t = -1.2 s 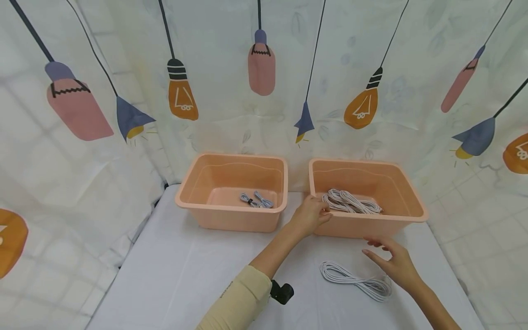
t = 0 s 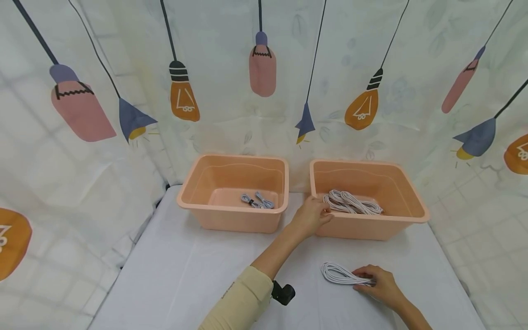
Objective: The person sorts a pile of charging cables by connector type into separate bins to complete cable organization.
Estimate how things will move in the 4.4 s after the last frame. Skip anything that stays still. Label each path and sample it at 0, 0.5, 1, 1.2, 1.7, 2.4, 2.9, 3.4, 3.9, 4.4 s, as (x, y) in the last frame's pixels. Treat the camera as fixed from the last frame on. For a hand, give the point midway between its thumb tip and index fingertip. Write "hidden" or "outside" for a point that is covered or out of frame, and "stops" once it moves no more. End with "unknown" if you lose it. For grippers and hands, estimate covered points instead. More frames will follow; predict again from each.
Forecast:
coiled white charging cable: (356, 280) (355, 275) (361, 267) (362, 263) (370, 250) (377, 225) (374, 203) (370, 187) (364, 178) (352, 201)
right hand: (347, 286) (350, 282) (358, 273) (361, 269) (371, 257) (381, 232) (377, 209) (371, 193) (362, 184) (357, 174)

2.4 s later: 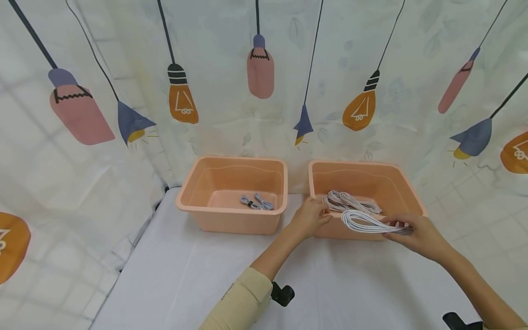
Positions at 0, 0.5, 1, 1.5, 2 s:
coiled white charging cable: (375, 225) (372, 203) (368, 187) (362, 178) (351, 202)
right hand: (379, 232) (375, 209) (369, 193) (361, 184) (355, 174)

